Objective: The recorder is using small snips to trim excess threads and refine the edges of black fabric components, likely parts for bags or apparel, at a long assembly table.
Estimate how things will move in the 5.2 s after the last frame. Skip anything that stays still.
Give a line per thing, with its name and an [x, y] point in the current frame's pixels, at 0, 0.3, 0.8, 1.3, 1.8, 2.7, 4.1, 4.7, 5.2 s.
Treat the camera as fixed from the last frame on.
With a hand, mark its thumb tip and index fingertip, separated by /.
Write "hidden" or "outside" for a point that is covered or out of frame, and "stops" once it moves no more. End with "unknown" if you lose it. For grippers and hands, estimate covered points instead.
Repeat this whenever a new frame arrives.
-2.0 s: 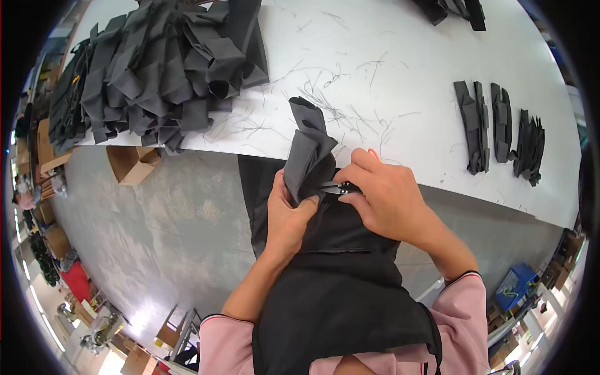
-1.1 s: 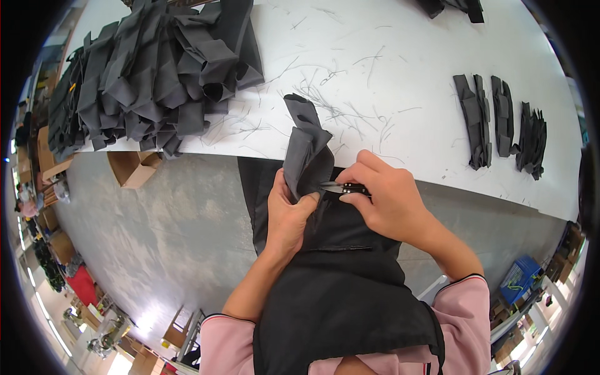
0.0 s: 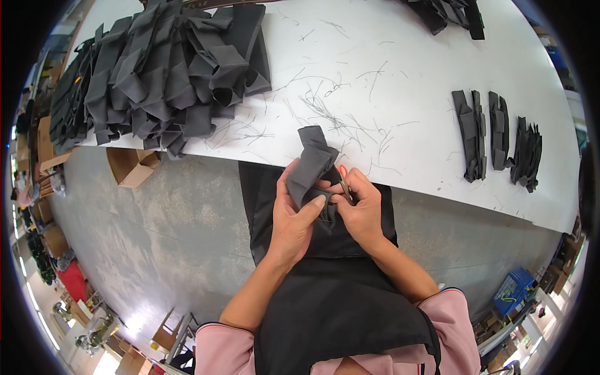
dark gray fabric strip with loops: [312, 171] [309, 170] [309, 171] [301, 172] [306, 171] [310, 171] [314, 171] [297, 149] [292, 154]
black thread snips with orange cord: [345, 189] [341, 212] [341, 195] [354, 198] [345, 198] [351, 200] [352, 199] [338, 218] [329, 213]
left hand: [322, 199]/[302, 162] [327, 204]/[302, 160] [320, 205]/[288, 155] [318, 206]/[292, 158] [318, 208]/[295, 160] [321, 210]/[299, 160] [324, 211]/[302, 158] [297, 171]/[310, 149] [277, 153]/[308, 137]
right hand: [330, 197]/[339, 193] [329, 219]/[327, 211] [321, 196]/[322, 193] [352, 205]/[359, 194] [351, 205]/[352, 191] [354, 206]/[354, 195] [355, 202]/[353, 192] [320, 197]/[322, 197] [328, 221]/[333, 203]

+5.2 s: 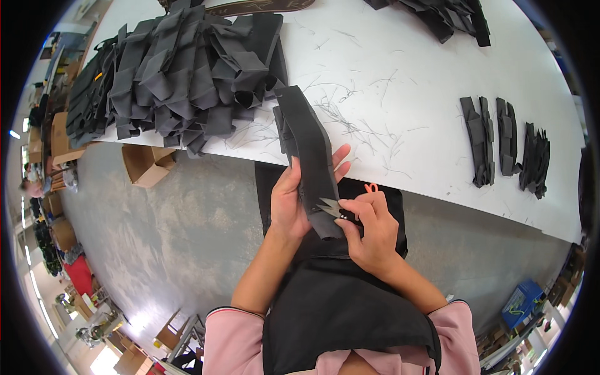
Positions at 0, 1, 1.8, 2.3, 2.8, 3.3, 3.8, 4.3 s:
dark gray fabric strip with loops: [308, 155] [311, 154] [318, 156] [312, 162] [314, 165] [316, 167] [318, 172] [315, 175]
black thread snips with orange cord: [341, 212] [346, 197] [347, 204] [360, 201] [359, 199] [358, 201] [350, 198] [340, 209]
left hand: [294, 153]/[323, 139] [299, 166]/[325, 149] [300, 174]/[326, 163] [297, 178]/[319, 169] [298, 178]/[319, 169] [302, 179]/[319, 171] [309, 180]/[323, 175] [320, 188]/[330, 187]
right hand: [340, 220]/[346, 202] [344, 203]/[349, 186] [349, 210]/[351, 197] [359, 209]/[361, 191] [356, 209]/[359, 192] [359, 208]/[365, 195] [347, 204]/[349, 190] [340, 214]/[342, 199]

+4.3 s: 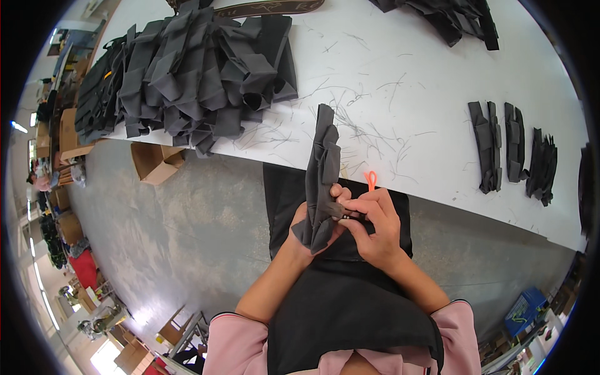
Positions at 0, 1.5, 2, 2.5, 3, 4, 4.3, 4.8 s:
dark gray fabric strip with loops: [322, 178] [291, 177] [301, 178] [323, 195] [322, 195] [325, 203] [330, 205] [331, 205]
black thread snips with orange cord: [345, 213] [333, 223] [340, 215] [351, 199] [358, 198] [366, 196] [357, 195] [355, 195]
left hand: [325, 191]/[336, 190] [309, 182]/[314, 186] [311, 183]/[317, 184] [298, 190]/[327, 179] [308, 188]/[334, 185] [312, 192]/[334, 195] [321, 194]/[341, 196] [323, 195]/[341, 197]
right hand: [345, 218]/[347, 202] [331, 229]/[332, 216] [340, 221]/[340, 206] [331, 214]/[330, 199] [365, 207]/[365, 188] [368, 201]/[369, 187] [360, 202]/[361, 187] [358, 201]/[357, 187]

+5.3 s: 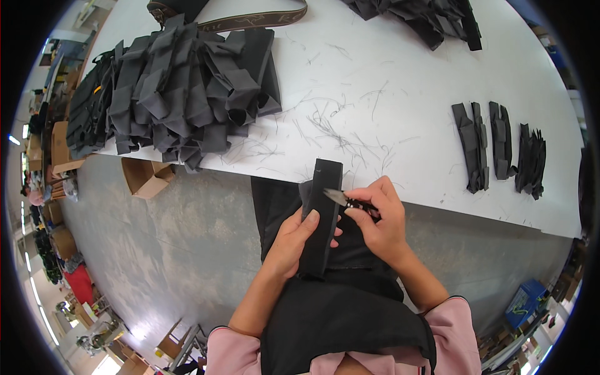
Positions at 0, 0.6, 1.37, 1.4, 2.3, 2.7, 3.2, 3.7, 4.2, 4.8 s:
dark gray fabric strip with loops: [321, 217] [333, 221] [322, 201] [325, 200] [321, 193] [321, 186] [319, 189] [319, 194] [334, 193] [315, 208]
black thread snips with orange cord: [350, 202] [360, 179] [367, 164] [372, 160] [403, 165] [365, 189] [365, 185] [361, 189] [364, 170] [360, 196]
left hand: [316, 209]/[330, 207] [323, 211]/[334, 189] [331, 212]/[337, 191] [332, 212]/[337, 191] [328, 213]/[332, 187] [327, 209]/[331, 182] [324, 210]/[326, 183] [322, 213]/[324, 188] [349, 227]/[307, 165] [321, 201]/[323, 192]
right hand: [352, 208]/[352, 194] [346, 187]/[346, 179] [354, 179]/[361, 182] [358, 176]/[365, 180] [373, 177]/[379, 167] [363, 195]/[370, 176] [362, 197]/[361, 176] [359, 198]/[352, 182] [350, 175]/[345, 170] [358, 203]/[363, 187]

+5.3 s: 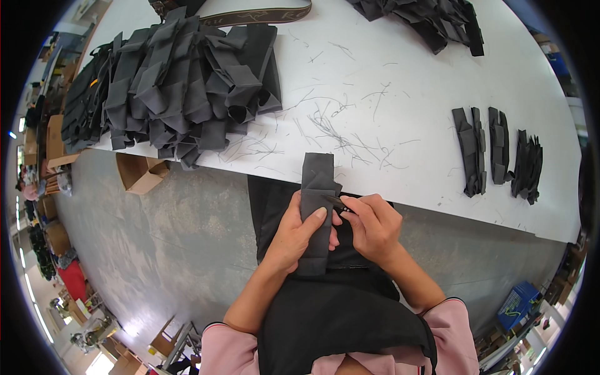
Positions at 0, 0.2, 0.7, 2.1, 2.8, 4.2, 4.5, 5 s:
dark gray fabric strip with loops: [317, 210] [318, 210] [322, 210] [313, 209] [301, 200] [318, 214] [321, 217] [324, 219]
black thread snips with orange cord: [343, 205] [345, 208] [335, 209] [343, 201] [331, 222] [326, 226] [325, 230] [333, 231]
left hand: [324, 209]/[322, 196] [325, 210]/[323, 196] [331, 215]/[324, 187] [314, 217]/[317, 192] [306, 214]/[299, 179] [320, 235]/[316, 195] [323, 238]/[318, 198] [326, 240]/[324, 200]
right hand: [350, 210]/[347, 198] [347, 213]/[349, 198] [338, 216]/[337, 199] [329, 205]/[324, 193] [337, 230]/[335, 214] [334, 234]/[331, 220] [333, 236]/[330, 223] [340, 238]/[338, 225]

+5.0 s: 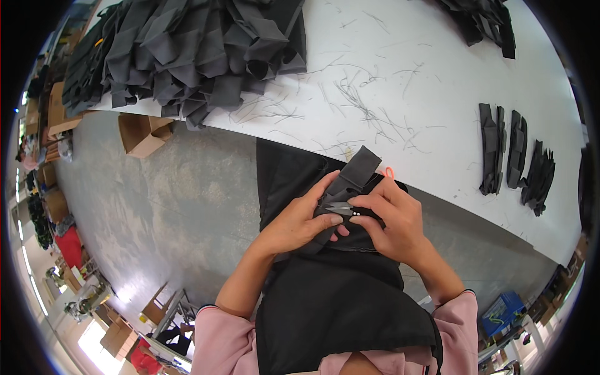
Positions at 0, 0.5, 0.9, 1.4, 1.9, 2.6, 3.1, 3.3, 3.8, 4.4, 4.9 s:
dark gray fabric strip with loops: [341, 195] [344, 196] [331, 189] [331, 186] [328, 183] [332, 183] [336, 187] [337, 187] [341, 188] [334, 197] [335, 194]
black thread snips with orange cord: [352, 209] [353, 211] [360, 215] [352, 211] [374, 182] [378, 182] [358, 178] [353, 179] [359, 180] [384, 168] [385, 164]
left hand: [341, 219]/[342, 174] [341, 222]/[345, 179] [334, 212]/[335, 171] [322, 186]/[336, 174] [332, 190]/[333, 171] [335, 192]/[338, 174] [339, 196]/[336, 167] [341, 197]/[338, 169] [344, 199]/[340, 171] [335, 204]/[340, 191] [336, 204]/[335, 181]
right hand: [357, 218]/[359, 204] [358, 218]/[356, 205] [362, 222]/[365, 206] [354, 219]/[357, 206] [372, 189]/[379, 173] [375, 186]/[380, 173] [362, 184]/[363, 166] [361, 189]/[359, 169] [362, 189]/[364, 170] [380, 174]/[386, 161] [388, 172]/[389, 158]

